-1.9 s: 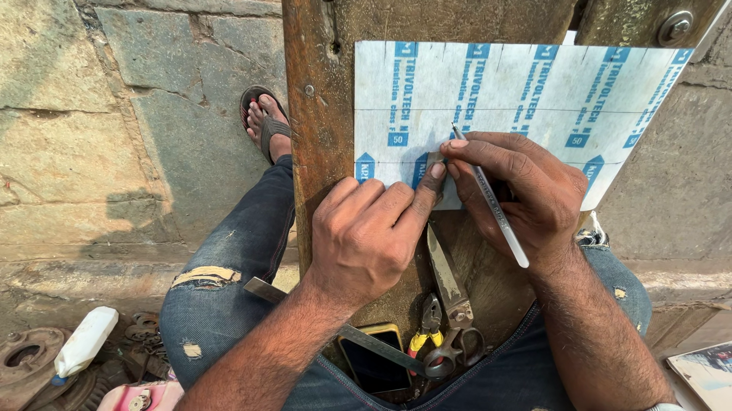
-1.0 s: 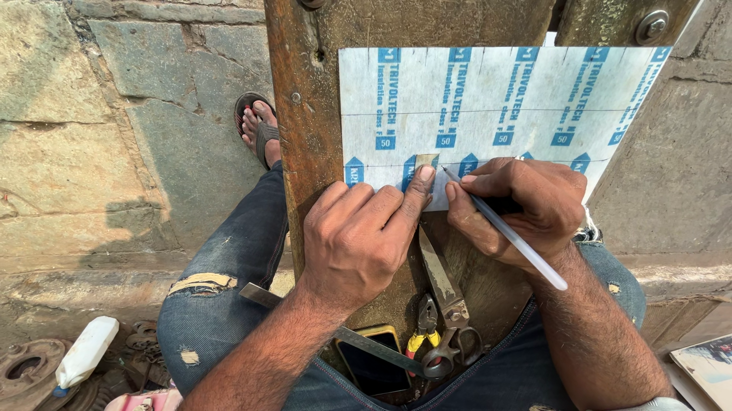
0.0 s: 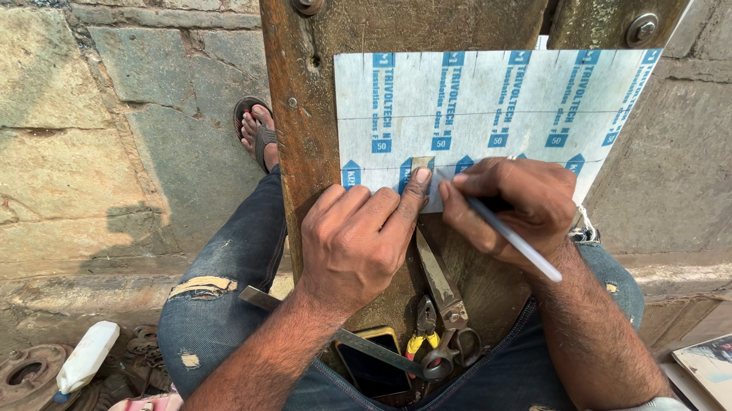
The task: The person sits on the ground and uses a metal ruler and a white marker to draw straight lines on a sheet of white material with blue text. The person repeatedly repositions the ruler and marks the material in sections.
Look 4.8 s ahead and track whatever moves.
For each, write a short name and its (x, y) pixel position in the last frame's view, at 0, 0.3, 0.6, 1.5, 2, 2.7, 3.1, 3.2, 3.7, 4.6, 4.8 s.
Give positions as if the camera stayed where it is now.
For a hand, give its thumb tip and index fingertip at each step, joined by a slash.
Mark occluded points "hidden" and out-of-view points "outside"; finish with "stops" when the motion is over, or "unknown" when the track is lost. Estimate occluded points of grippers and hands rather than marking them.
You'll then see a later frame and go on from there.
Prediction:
white pen: (499, 224) (500, 227) (494, 226) (503, 204) (490, 206) (494, 208) (494, 209) (497, 210) (490, 225) (491, 218) (490, 217)
right hand: (445, 184)/(468, 190) (445, 191)/(465, 192) (441, 189)/(462, 193) (458, 165)/(466, 150) (446, 173)/(464, 158) (451, 171)/(465, 161) (452, 173)/(466, 160) (455, 173)/(466, 161) (445, 187)/(467, 190) stops

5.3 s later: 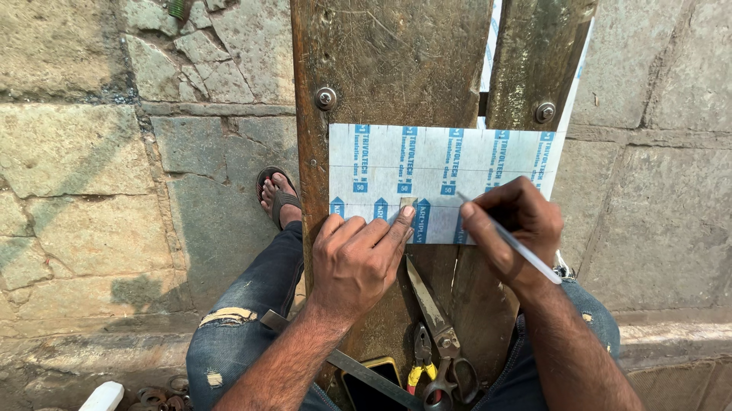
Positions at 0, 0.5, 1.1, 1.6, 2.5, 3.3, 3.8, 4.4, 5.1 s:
white pen: (509, 237) (467, 230) (461, 227) (500, 233) (476, 247) (516, 219) (462, 225) (457, 234) (453, 236)
small flat metal template piece: (408, 204) (421, 206) (419, 204) (420, 205) (421, 206) (415, 208) (392, 221) (410, 220) (407, 215)
white sheet with blue print: (454, 183) (454, 183) (454, 183) (454, 183) (454, 183) (450, 189) (437, 192) stops
left hand: (405, 234)/(409, 211) (413, 230)/(415, 219) (416, 229)/(415, 218) (414, 232)/(419, 213) (417, 232)/(422, 211) (414, 237)/(416, 215) (394, 246)/(392, 233) (408, 244)/(406, 236) (402, 240)/(406, 227)
right hand: (470, 199)/(480, 205) (437, 200)/(439, 189) (429, 204)/(435, 188) (473, 196)/(470, 192) (439, 221)/(456, 227) (477, 198)/(495, 167) (427, 217)/(439, 188) (422, 220)/(419, 205) (418, 218)/(417, 206)

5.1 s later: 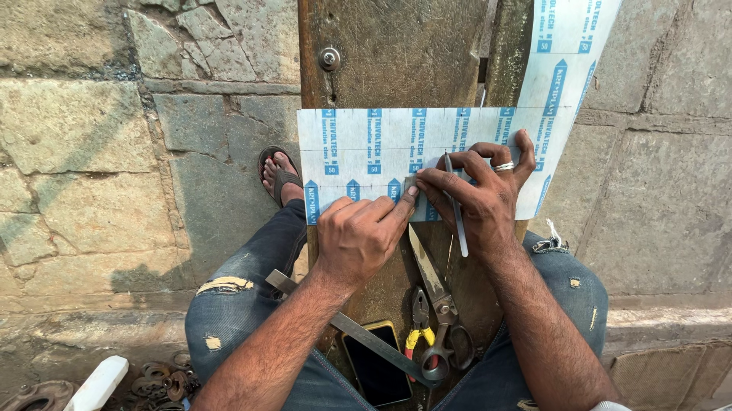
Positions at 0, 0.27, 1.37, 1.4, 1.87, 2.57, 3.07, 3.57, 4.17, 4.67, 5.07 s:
white pen: (456, 204) (457, 206) (461, 226) (461, 226) (461, 225) (490, 255) (479, 239) (473, 225) stops
small flat metal template piece: (412, 184) (414, 185) (414, 185) (414, 185) (413, 186) (411, 194) (417, 197) (424, 195) stops
left hand: (406, 207)/(411, 195) (408, 206)/(410, 197) (408, 207)/(413, 193) (408, 207)/(413, 192) (409, 207)/(413, 191) (413, 214)/(403, 213) (416, 218)/(410, 214) (419, 219)/(418, 206) (418, 216)/(422, 202) stops
right hand: (422, 188)/(422, 175) (423, 189)/(423, 174) (426, 200)/(440, 203) (427, 199)/(440, 203) (427, 200)/(439, 203) (455, 224)/(459, 209) (451, 213)/(456, 191) (443, 199)/(451, 189) (445, 199)/(455, 188) (441, 203)/(457, 203) (439, 206)/(453, 207)

